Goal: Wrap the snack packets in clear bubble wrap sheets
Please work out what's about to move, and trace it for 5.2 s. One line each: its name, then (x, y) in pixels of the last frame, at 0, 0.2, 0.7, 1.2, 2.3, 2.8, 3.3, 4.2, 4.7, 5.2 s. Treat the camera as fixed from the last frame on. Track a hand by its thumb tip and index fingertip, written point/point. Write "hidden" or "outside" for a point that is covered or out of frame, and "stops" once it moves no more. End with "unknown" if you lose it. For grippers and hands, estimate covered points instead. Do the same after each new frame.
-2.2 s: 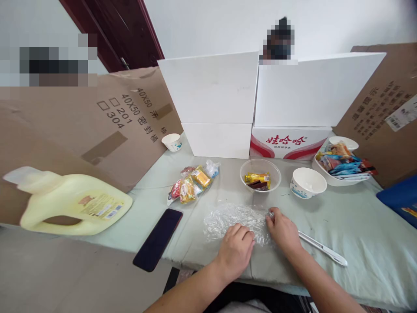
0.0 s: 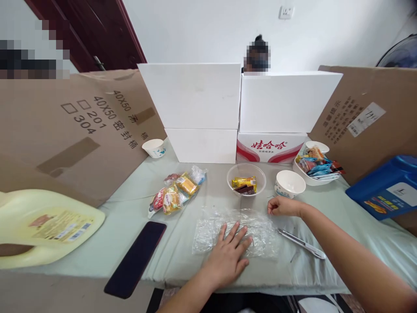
clear plastic wrap sheet: (236, 233) (237, 231) (234, 230) (232, 230) (236, 231) (240, 234) (239, 235) (239, 227) (239, 227) (252, 241)
right hand: (272, 215)/(269, 215) (260, 217)/(256, 210) (261, 226)/(257, 220) (268, 209)/(268, 209) (270, 254)/(265, 253) (274, 256)/(268, 257) (276, 259)/(271, 260) (268, 222)/(269, 218) (238, 252)/(238, 221) (283, 291)/(270, 273)

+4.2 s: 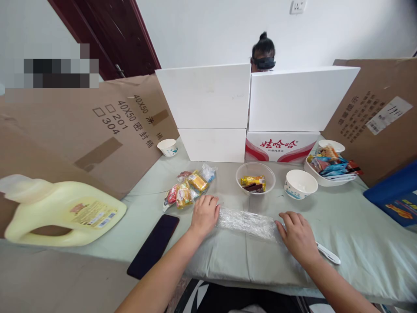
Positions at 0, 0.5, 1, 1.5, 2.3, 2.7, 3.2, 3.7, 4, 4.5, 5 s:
clear plastic wrap sheet: (248, 223) (247, 224) (261, 238) (255, 242) (252, 233) (249, 235) (253, 233) (252, 233) (252, 230) (252, 221) (249, 218)
left hand: (219, 205)/(220, 201) (247, 232)/(246, 212) (256, 248)/(256, 233) (260, 282)/(262, 250) (254, 274)/(256, 245) (242, 241)/(243, 229) (250, 239)/(251, 234) (243, 225)/(253, 220) (248, 228)/(253, 222) (243, 222)/(249, 207) (247, 223)/(249, 222)
right hand: (277, 221)/(278, 217) (247, 248)/(246, 218) (293, 290)/(279, 271) (281, 263)/(274, 270) (248, 214)/(243, 217) (248, 213)/(244, 208) (250, 212)/(249, 206) (254, 299)/(241, 267) (258, 258)/(251, 244) (258, 229)/(249, 226) (252, 214)/(250, 212)

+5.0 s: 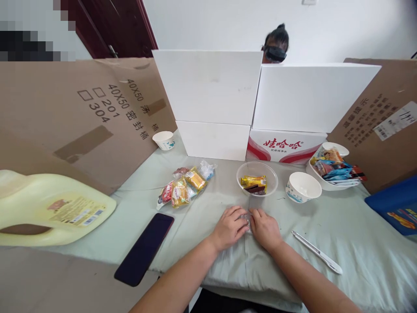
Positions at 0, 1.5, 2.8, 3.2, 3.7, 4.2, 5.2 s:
clear plastic wrap sheet: (195, 179) (195, 179) (200, 188) (220, 209) (250, 237) (242, 237) (248, 237)
yellow and blue snack packets: (195, 180) (195, 180) (201, 190) (220, 211) (249, 239) (240, 240) (246, 237)
left hand: (247, 227)/(248, 225) (237, 219)/(240, 219) (206, 184)/(204, 174) (220, 217)/(226, 208) (241, 252)/(243, 249) (243, 251)/(242, 242) (237, 241)/(242, 240)
right hand: (252, 217)/(249, 214) (287, 188)/(288, 186) (298, 247)/(300, 235) (302, 246)/(302, 235) (293, 243)/(288, 233) (253, 239)/(245, 232) (261, 241)/(256, 240)

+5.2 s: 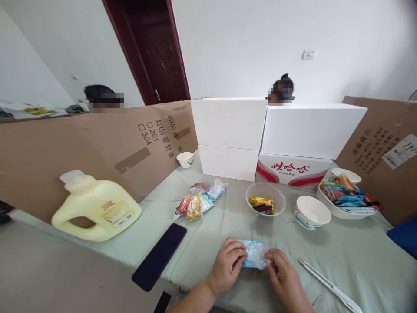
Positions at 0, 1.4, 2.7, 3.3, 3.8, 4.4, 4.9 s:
clear plastic wrap sheet: (254, 255) (272, 259) (272, 278) (268, 285) (280, 276) (272, 264) (263, 272)
yellow and blue snack packets: (252, 255) (270, 264) (273, 273) (270, 281) (293, 199) (263, 192) (264, 194)
left hand: (243, 257)/(248, 257) (252, 255)/(259, 242) (262, 281)/(269, 259) (268, 295)/(267, 257) (267, 305)/(269, 269) (265, 287)/(266, 269) (246, 285)/(246, 256)
right hand: (267, 262)/(263, 260) (284, 257)/(281, 246) (292, 295)/(281, 290) (281, 293)/(273, 275) (296, 207)/(291, 193) (262, 195)/(260, 190) (299, 303)/(293, 291)

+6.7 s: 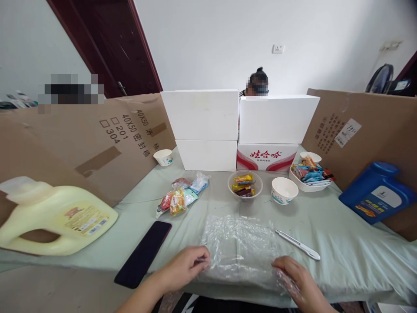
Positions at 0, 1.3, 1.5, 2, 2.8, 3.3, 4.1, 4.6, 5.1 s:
clear plastic wrap sheet: (240, 250) (239, 238) (242, 240) (239, 237) (240, 232) (240, 227) (237, 227) (241, 240) (249, 258)
left hand: (206, 263)/(208, 269) (241, 241)/(241, 235) (246, 255)/(250, 230) (237, 243)/(234, 220) (205, 232)/(208, 235) (211, 216)/(214, 214) (229, 226)/(227, 220) (232, 235)/(232, 231) (246, 276)/(254, 275)
right hand: (279, 271)/(271, 269) (265, 231)/(267, 225) (275, 225)/(275, 221) (244, 248)/(247, 226) (272, 269)/(268, 252) (271, 227)/(271, 232) (242, 250)/(236, 227) (266, 296)/(255, 263) (276, 299)/(272, 309)

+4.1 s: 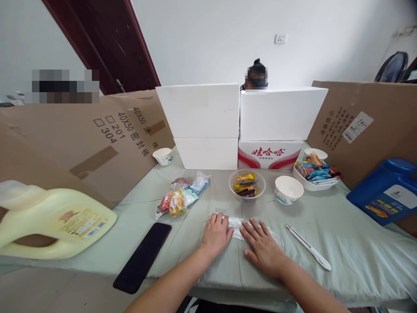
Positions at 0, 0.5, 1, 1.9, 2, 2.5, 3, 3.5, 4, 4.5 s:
clear plastic wrap sheet: (238, 229) (243, 242) (252, 263) (235, 245) (235, 245) (236, 249) (237, 249) (243, 256) (238, 247) (241, 243)
left hand: (230, 227)/(228, 221) (233, 237)/(234, 233) (248, 281)/(257, 280) (238, 272)/(242, 260) (239, 271)/(244, 263) (232, 248)/(236, 247) (230, 243)/(237, 236) (239, 251)/(244, 243) (229, 245)/(241, 226) (236, 244)/(236, 236)
right hand: (244, 253)/(238, 229) (270, 302)/(258, 267) (282, 309)/outside (237, 229)/(234, 223) (237, 230)/(233, 223) (237, 228)/(232, 220) (238, 247)/(233, 229) (248, 285)/(238, 280) (246, 238)/(239, 238) (250, 231)/(244, 226)

